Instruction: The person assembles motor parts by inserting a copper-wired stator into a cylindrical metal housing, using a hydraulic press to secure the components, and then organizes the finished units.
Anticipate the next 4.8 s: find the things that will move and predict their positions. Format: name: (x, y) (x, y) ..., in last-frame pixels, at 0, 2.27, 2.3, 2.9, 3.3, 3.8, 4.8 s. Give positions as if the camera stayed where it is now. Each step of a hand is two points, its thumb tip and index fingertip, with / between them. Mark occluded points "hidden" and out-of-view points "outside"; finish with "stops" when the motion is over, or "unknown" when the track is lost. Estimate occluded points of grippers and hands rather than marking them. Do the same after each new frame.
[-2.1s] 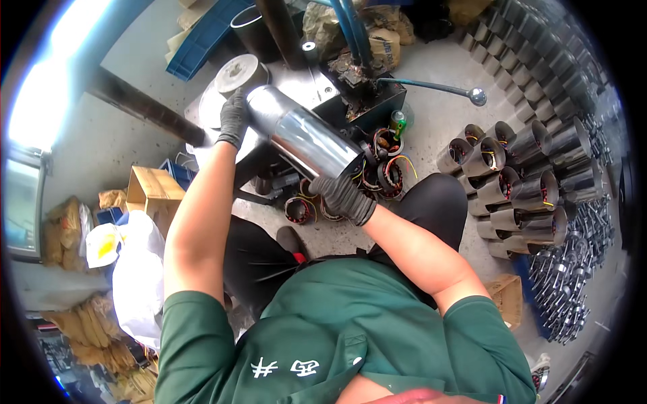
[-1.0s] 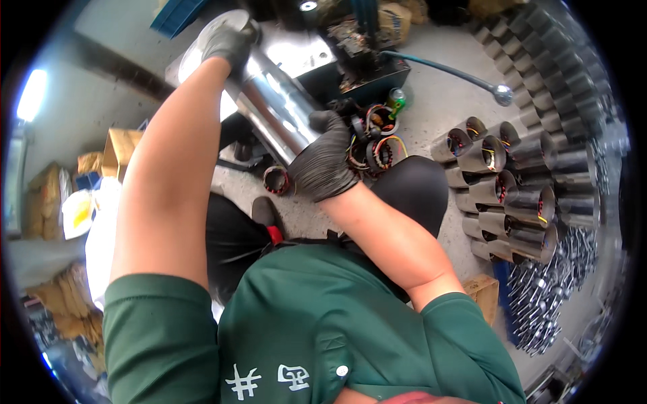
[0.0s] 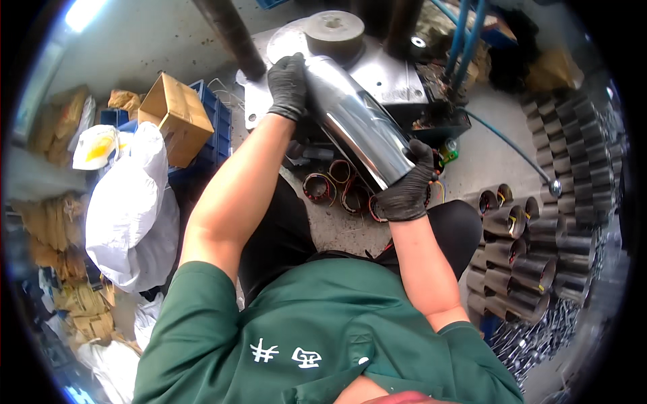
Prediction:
shiny steel cylindrical housing: (368, 136) (566, 236) (570, 244) hidden hidden hidden hidden
dull grey metal press sleeve: (322, 79) (312, 88) (319, 87) (349, 97) (354, 86) (379, 75) (339, 3)
left hand: (297, 55)/(304, 60) (312, 36)/(298, 38) (313, 35)/(300, 37) (327, 37)/(318, 35) (300, 60)/(298, 59) (342, 67)/(351, 75) (355, 39)/(364, 49)
right hand: (419, 142)/(393, 129) (536, 212)/(533, 214) (536, 214)/(533, 216) (534, 214)/(538, 211) (347, 154)/(359, 117) (370, 94)/(362, 79) outside

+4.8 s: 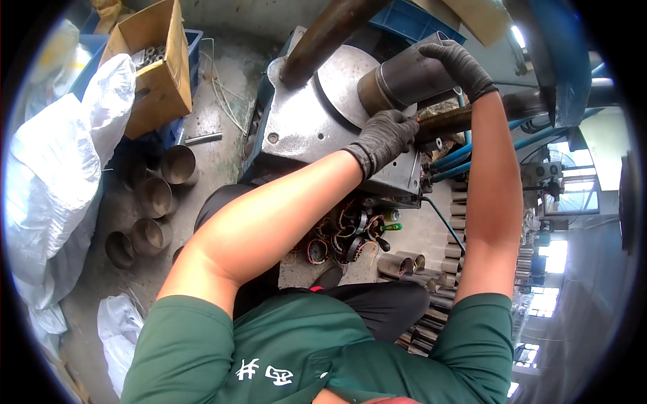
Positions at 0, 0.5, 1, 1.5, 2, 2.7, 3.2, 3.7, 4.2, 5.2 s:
dull grey metal press sleeve: (417, 73) (426, 77) (429, 101) stops
copper-wound stator with colored leads: hidden hidden hidden hidden (328, 260) (410, 233) (403, 236) (402, 236) (405, 228) (402, 196)
left hand: (424, 132)/(420, 140) (406, 90)/(402, 104) (425, 120)/(415, 125) (440, 166)/(424, 162) (431, 167)/(420, 161) (422, 229)/(414, 203) (414, 233)/(414, 210) (412, 234)/(407, 222) (413, 213)/(406, 211) (406, 196)/(414, 174)
right hand: (446, 52)/(435, 51) (468, 51)/(468, 47) (323, 270)/(319, 250) (309, 257)/(306, 241) (336, 253)/(331, 237) (430, 230)/(430, 213) (415, 222)/(417, 209) (418, 222)/(417, 210) (421, 216)/(417, 204) (422, 201)/(408, 172)

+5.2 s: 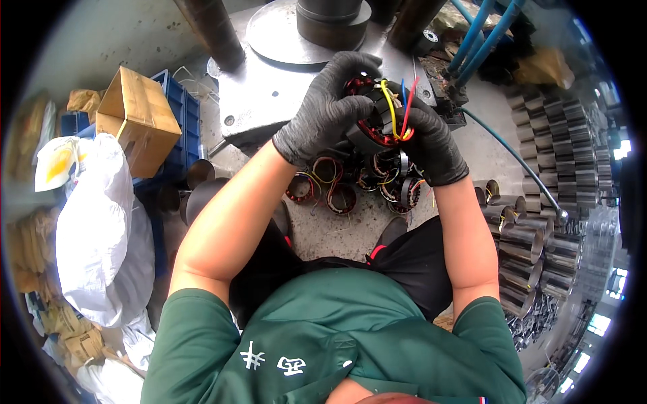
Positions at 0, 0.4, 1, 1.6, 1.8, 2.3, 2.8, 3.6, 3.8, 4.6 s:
copper-wound stator with colored leads: (377, 111) (369, 70) (366, 82) (401, 106) (414, 113) (405, 131) (397, 130) (396, 111) (395, 109) (414, 128)
left hand: (370, 109)/(377, 79) (350, 79)/(348, 45) (344, 88)/(351, 52) (376, 105)/(368, 69) (393, 131)/(385, 95) (395, 131)/(399, 109) (394, 123)/(392, 113) (366, 105)/(364, 105) (363, 95)/(366, 100) (378, 130)/(376, 102)
right hand: (405, 105)/(382, 80) (386, 88)/(398, 59) (385, 90)/(392, 67) (399, 114)/(394, 97) (387, 137)/(381, 123) (404, 133)/(386, 123) (402, 137)/(385, 125) (403, 137)/(446, 99) (418, 147)/(466, 102) (461, 126)/(423, 100)

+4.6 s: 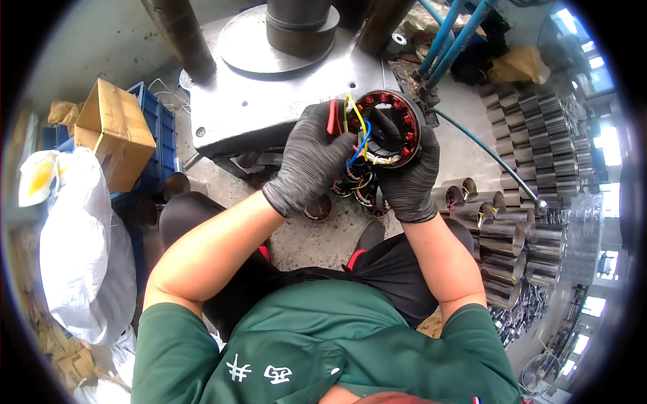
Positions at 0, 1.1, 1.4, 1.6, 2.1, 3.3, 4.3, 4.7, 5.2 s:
copper-wound stator with colored leads: (383, 130) (383, 139) (379, 139) (376, 134) (339, 101) (306, 86) (339, 96) (313, 82) (311, 83)
thin metal rod: hidden hidden hidden hidden (397, 84) (430, 137) (386, 141) (412, 146) (404, 151)
left hand: (347, 135)/(344, 107) (370, 169)/(376, 131) (351, 178)/(357, 134) (356, 169)/(360, 132) (346, 145)/(325, 112) (243, 80)/(322, 88) (296, 86)/(342, 88) (267, 74)/(342, 85) (349, 144)/(354, 112)
right hand: (431, 126)/(392, 102) (431, 122)/(384, 108) (429, 107)/(380, 102) (394, 93)/(397, 88) (400, 87)/(402, 79) (445, 147)/(430, 126) (383, 140)/(375, 129) (416, 152)/(403, 141) (404, 154)/(392, 145)

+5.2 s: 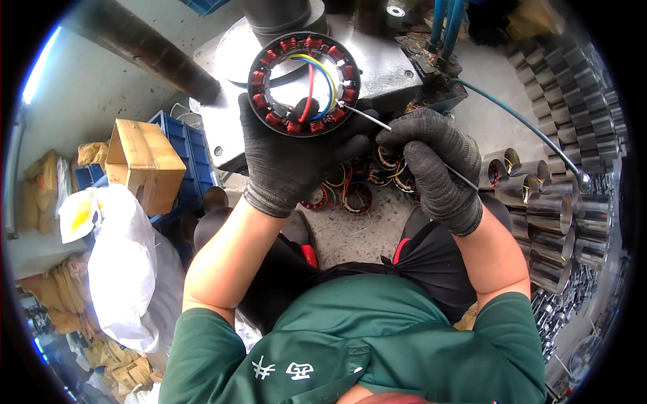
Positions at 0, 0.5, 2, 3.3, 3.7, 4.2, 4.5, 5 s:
copper-wound stator with colored leads: (303, 85) (304, 82) (284, 71) (297, 86) (308, 94) (327, 94) (335, 103) (349, 115)
thin metal rod: (411, 140) (408, 147) (362, 165) (404, 149) (430, 131) (466, 109) (481, 106) (461, 122)
left hand: (358, 139)/(357, 104) (357, 134)/(356, 97) (226, 88)/(311, 66) (235, 91)/(315, 71) (259, 106)/(332, 85) (332, 137)/(319, 103) (341, 141)/(328, 105) (349, 161)/(334, 121)
right hand: (411, 144)/(396, 136) (411, 154)/(396, 146) (356, 182)/(347, 163) (410, 173)/(397, 149) (438, 155)/(428, 132) (460, 132)/(456, 93) (496, 109)/(471, 86) (474, 126)/(453, 107)

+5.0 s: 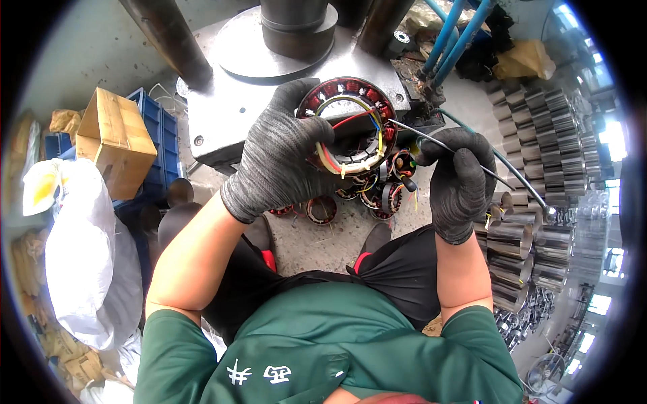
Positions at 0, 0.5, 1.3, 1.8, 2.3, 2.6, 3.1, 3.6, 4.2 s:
copper-wound stator with colored leads: (346, 127) (348, 129) (330, 107) (324, 94) (318, 76) outside outside outside outside
thin metal rod: (453, 151) (442, 145) (420, 91) (388, 74) hidden hidden hidden hidden hidden
left hand: (337, 172)/(332, 130) (344, 176)/(331, 137) (328, 153)/(320, 116) (328, 143)/(313, 110) (333, 128)/(302, 92) outside outside outside outside
right hand: (465, 156)/(447, 137) (448, 147)/(429, 132) (426, 96)/(418, 85) (386, 85)/(388, 76) (366, 93)/(380, 76) (371, 92)/(380, 82) (347, 112)/(351, 96) (317, 165)/(319, 148) (322, 190)/(316, 179)

